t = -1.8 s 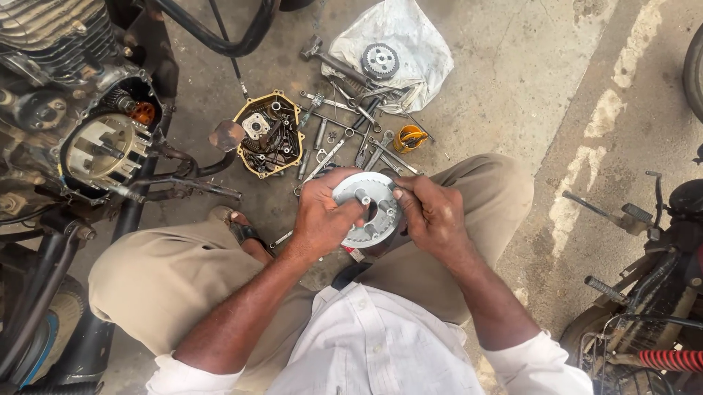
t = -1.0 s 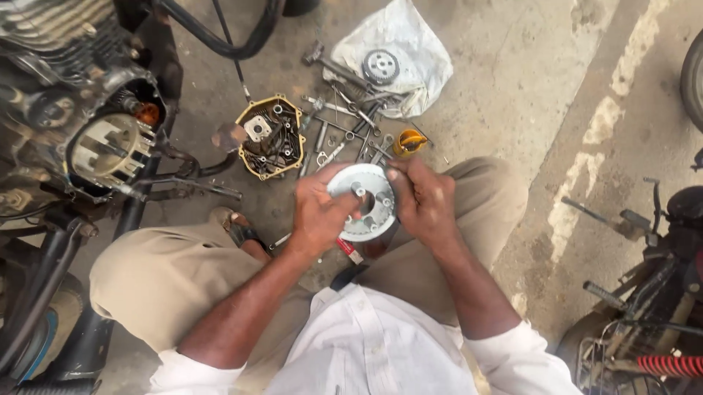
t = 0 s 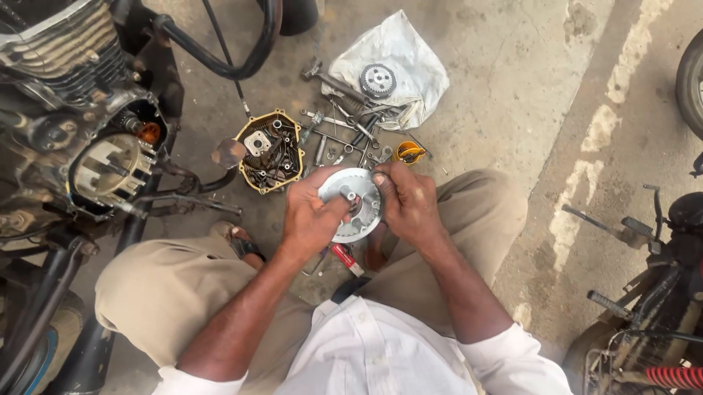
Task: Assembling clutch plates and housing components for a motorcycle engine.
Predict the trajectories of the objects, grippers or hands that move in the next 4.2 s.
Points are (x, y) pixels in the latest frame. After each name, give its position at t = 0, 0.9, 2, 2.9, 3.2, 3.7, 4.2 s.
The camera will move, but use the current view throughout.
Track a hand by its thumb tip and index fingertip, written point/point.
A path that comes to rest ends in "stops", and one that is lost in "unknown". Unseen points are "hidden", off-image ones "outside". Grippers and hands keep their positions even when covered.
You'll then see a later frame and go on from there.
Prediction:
silver clutch pressure plate: (349, 204) (355, 216) (351, 224) (345, 200) (343, 202) (350, 209) (346, 202)
left hand: (346, 195)/(355, 174) (354, 211)/(361, 190) (348, 213)/(357, 194) (342, 194)/(342, 175) (340, 200)/(348, 181) (347, 202)/(350, 181) (342, 195)/(347, 174)
right hand: (379, 171)/(381, 170) (385, 190)/(384, 187) (372, 198)/(374, 195) (380, 197)/(377, 197) (379, 182)/(380, 182) (384, 198)/(384, 196) (380, 184)/(380, 183)

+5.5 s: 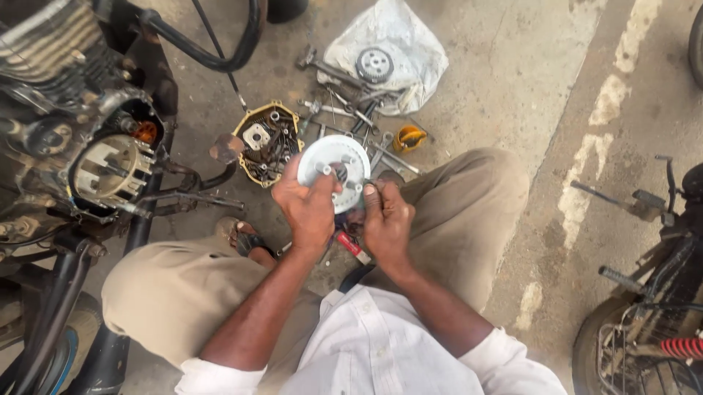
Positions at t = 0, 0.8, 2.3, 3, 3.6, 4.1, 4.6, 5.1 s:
silver clutch pressure plate: (334, 173) (333, 180) (337, 182) (347, 197) (354, 208) (357, 211) (360, 213) (352, 203)
left hand: (333, 180)/(329, 160) (331, 176)/(332, 161) (335, 177)/(339, 161) (353, 194)/(358, 179) (357, 204)/(361, 195) (360, 207)/(364, 197) (364, 207)/(365, 195) (354, 196)/(352, 186)
right hand: (371, 185)/(370, 187) (363, 157)/(365, 158) (369, 157)/(370, 157) (374, 165)/(375, 161) (374, 173)/(373, 170) (387, 178)/(388, 178) (402, 196)/(399, 196) (385, 193)/(385, 193)

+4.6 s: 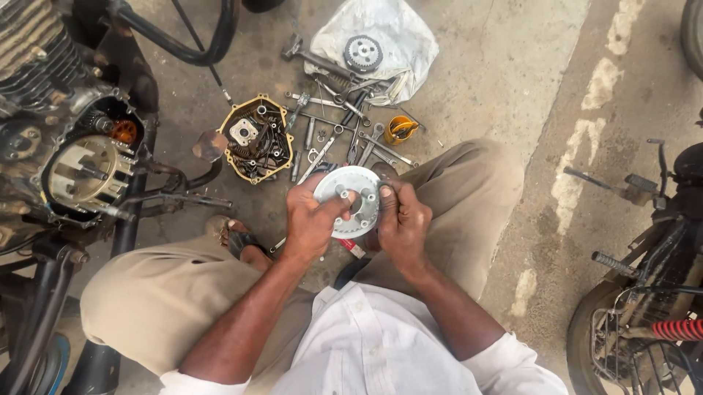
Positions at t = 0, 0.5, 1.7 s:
silver clutch pressure plate: (348, 201) (339, 191) (252, 160)
left hand: (352, 195)/(353, 182) (342, 183)/(339, 173) (235, 167)/(235, 143)
right hand: (391, 181)/(389, 182) (373, 180)/(373, 179) (330, 209)/(331, 200)

